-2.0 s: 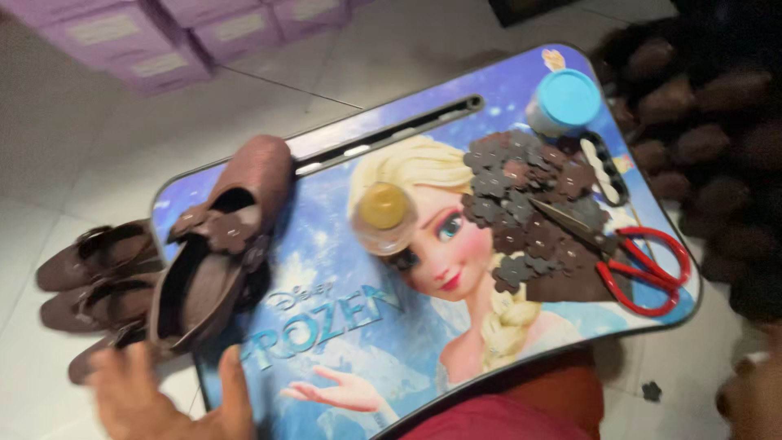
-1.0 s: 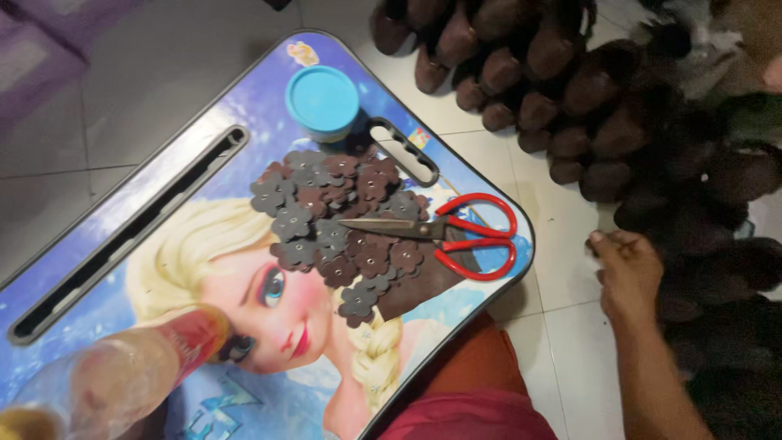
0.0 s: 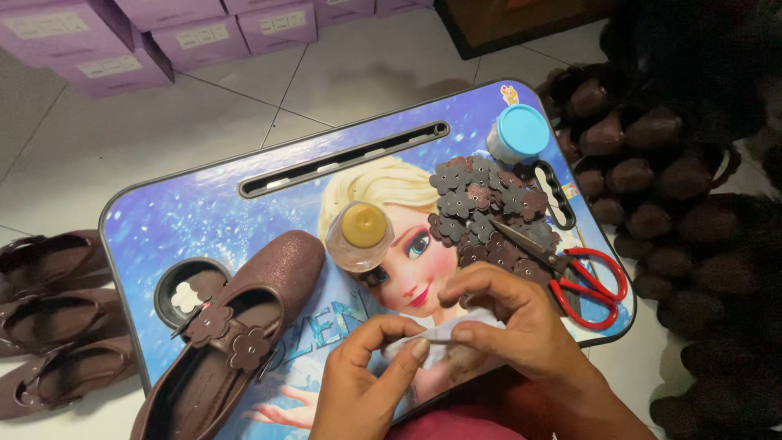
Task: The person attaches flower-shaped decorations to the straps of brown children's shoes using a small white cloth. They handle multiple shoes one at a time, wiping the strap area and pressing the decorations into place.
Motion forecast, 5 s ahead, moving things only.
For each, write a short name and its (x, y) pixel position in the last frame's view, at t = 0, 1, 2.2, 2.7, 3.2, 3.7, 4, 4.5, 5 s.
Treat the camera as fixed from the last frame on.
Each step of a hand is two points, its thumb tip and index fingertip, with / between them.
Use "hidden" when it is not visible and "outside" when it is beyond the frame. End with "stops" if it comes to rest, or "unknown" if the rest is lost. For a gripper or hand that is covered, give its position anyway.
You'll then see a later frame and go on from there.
brown shoe with flower strap: (230, 340) (230, 340) (230, 340) (230, 340) (230, 340) (251, 327) (297, 402) (281, 405) (284, 402)
small white cloth: (446, 332) (478, 284) hidden (519, 144) (542, 127) (449, 264) (392, 346) (366, 356) (297, 397)
clear plastic bottle with gold cap: (360, 240) (360, 240) (356, 245) (442, 161) (438, 164) (372, 214) (376, 208) stops
left hand: (424, 348)/(421, 336) (406, 352)/(401, 345) (425, 341)/(420, 335) (425, 338)/(419, 331) (430, 354)/(416, 353) (289, 360)/(269, 351) outside/(292, 424) (291, 411)/(265, 430) (293, 415)/(261, 424)
right hand: (463, 335)/(453, 304) (484, 273)/(475, 263) (410, 198)/(398, 174) (527, 111)/(535, 110) (508, 115)/(532, 109) (424, 179)/(425, 160) (412, 343)/(389, 329) (365, 353)/(353, 340) (327, 409)/(298, 396)

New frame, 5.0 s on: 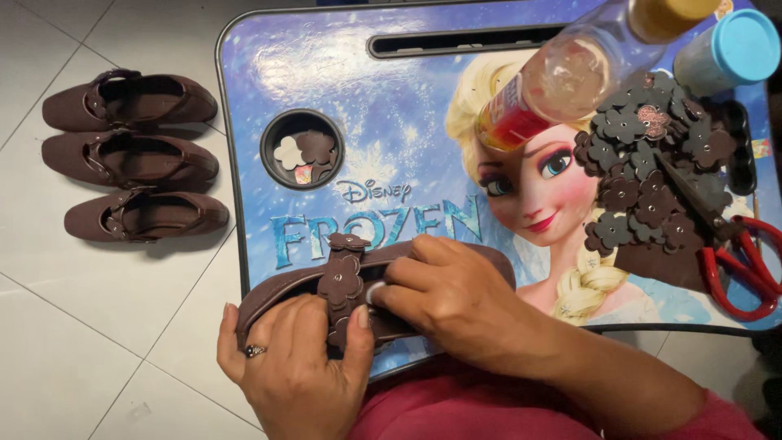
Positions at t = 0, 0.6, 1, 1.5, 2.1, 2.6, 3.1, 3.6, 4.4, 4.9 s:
brown shoe with flower strap: (364, 291) (368, 291) (370, 288) (370, 292) (381, 297) (379, 317) (377, 316) (377, 319) (380, 321) (381, 313)
small white cloth: (374, 292) (398, 295) (413, 297) (431, 299) (469, 275) (441, 350) (425, 356) (414, 353) (394, 348) (428, 347)
left hand: (360, 309)/(327, 309) (374, 306)/(335, 307) (376, 305)/(337, 306) (381, 308)/(341, 302) (381, 311)/(360, 298) (383, 370)/(363, 344) (389, 355)/(371, 338) (387, 356)/(373, 345) (384, 356)/(377, 338) (376, 340)/(369, 329)
right hand: (400, 313)/(376, 291) (409, 313)/(393, 292) (405, 315)/(407, 305) (447, 303)/(434, 292) (487, 267)/(478, 257) (459, 331)/(440, 321) (435, 353)/(422, 339) (403, 354)/(395, 347) (413, 363)/(402, 360) (440, 353)/(433, 332)

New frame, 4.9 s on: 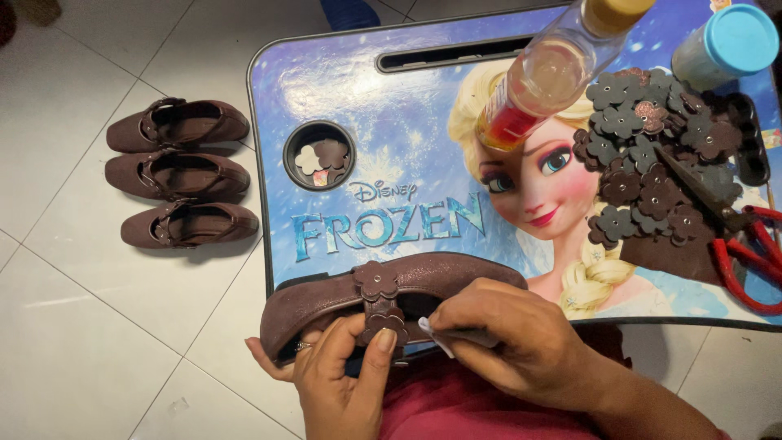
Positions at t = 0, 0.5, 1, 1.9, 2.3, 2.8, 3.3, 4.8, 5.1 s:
brown shoe with flower strap: (391, 303) (388, 299) (389, 297) (406, 306) (402, 298) (407, 339) (409, 341) (407, 337) (404, 331)
small white cloth: (436, 336) (430, 347) (397, 345) (443, 328) (440, 326) (437, 323) (445, 317) (448, 331) (431, 335)
left hand: (389, 332)/(383, 323) (383, 322)/(381, 323) (385, 319)/(381, 323) (437, 352)/(426, 335) (437, 355)/(422, 348) (397, 396)/(379, 358) (400, 359)/(407, 337) (404, 356)/(411, 336) (401, 348)/(409, 332)
right hand: (449, 344)/(440, 321) (425, 350)/(429, 328) (414, 356)/(416, 346) (461, 334)/(447, 315) (449, 355)/(436, 350) (448, 340)/(437, 315) (447, 331)/(434, 305) (471, 358)/(456, 332) (453, 358)/(439, 335)

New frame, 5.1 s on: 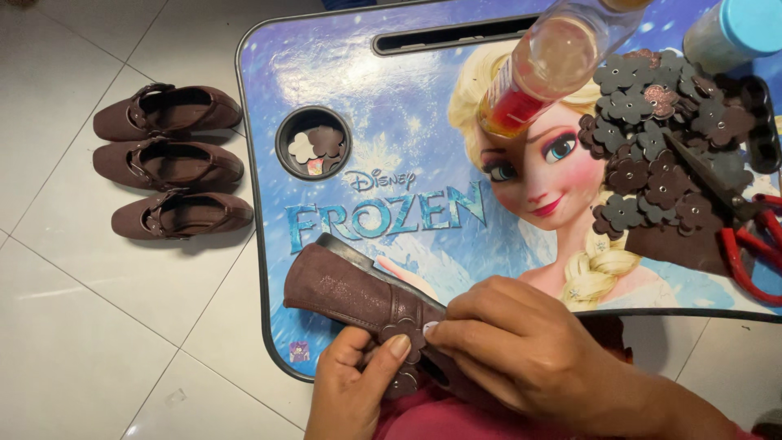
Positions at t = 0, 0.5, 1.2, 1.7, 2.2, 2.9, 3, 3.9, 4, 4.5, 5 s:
brown shoe with flower strap: (403, 323) (412, 302) (409, 305) (409, 306) (413, 304) (418, 303) stops
small white cloth: (430, 329) (438, 307) (436, 303) (433, 309) (440, 326) (426, 338) (440, 330) (422, 331) (429, 333) (437, 317) (462, 312)
left hand: (400, 340)/(408, 323) (391, 322)/(386, 280) (401, 321)/(356, 269) (407, 326)/(356, 275) (406, 319)/(355, 272) (395, 318)/(371, 276) (392, 318)/(371, 274) (401, 312)/(378, 272) (402, 312)/(382, 273) (386, 322)/(371, 272) (392, 328)/(385, 279)
right hand: (453, 352)/(439, 329) (460, 330)/(457, 308) (442, 310)/(439, 293) (447, 324)/(439, 305) (451, 344)/(445, 326) (447, 362)/(432, 337) (459, 346)/(447, 322) (438, 356)/(429, 334) (442, 354)/(434, 330) (456, 343)/(445, 319) (483, 321)/(476, 303)

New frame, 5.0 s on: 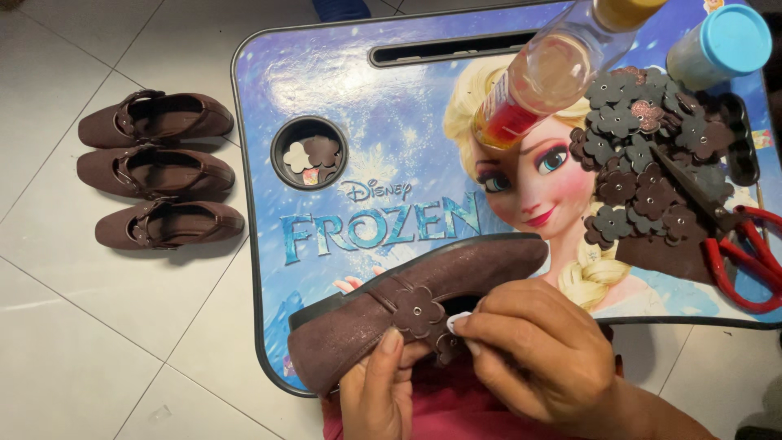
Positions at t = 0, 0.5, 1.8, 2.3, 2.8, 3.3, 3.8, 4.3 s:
brown shoe with flower strap: (415, 308) (394, 301) (421, 288) (420, 288) (417, 288) (410, 284) (408, 292) (387, 306)
small white cloth: (458, 323) (432, 294) (457, 271) (447, 273) (458, 287) (464, 299) (476, 324) (460, 332)
left hand: (386, 338)/(379, 289) (454, 391)/(442, 325) (429, 317)/(421, 296) (425, 324)/(419, 304) (425, 322)/(415, 310) (427, 316)/(417, 303) (396, 321)/(388, 316) (345, 304)/(367, 305)
right hand: (479, 331)/(473, 314) (445, 287)/(434, 280) (469, 295)/(466, 280) (456, 306)/(448, 288) (456, 325)/(457, 304) (458, 328)/(464, 309) (499, 330)/(490, 322) (465, 329)/(456, 319)

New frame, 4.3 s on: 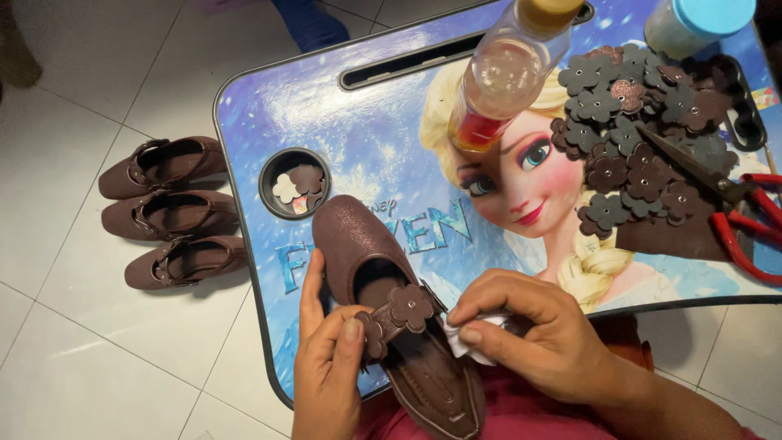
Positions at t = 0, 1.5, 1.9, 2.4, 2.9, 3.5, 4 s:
small white cloth: (468, 337) (439, 288) (447, 298) (445, 319) (436, 324) (435, 338) (418, 304)
left hand: (353, 321)/(377, 318) (419, 337)/(397, 330) (408, 317)/(382, 289) (403, 322)/(399, 316) (406, 321)/(402, 322) (408, 320)/(406, 324) (415, 329)/(411, 321)
right hand: (473, 334)/(463, 324) (445, 288)/(442, 271) (462, 306)/(458, 283) (460, 331)/(448, 309) (445, 340)/(442, 319) (441, 341)/(441, 322) (441, 317)/(431, 296)

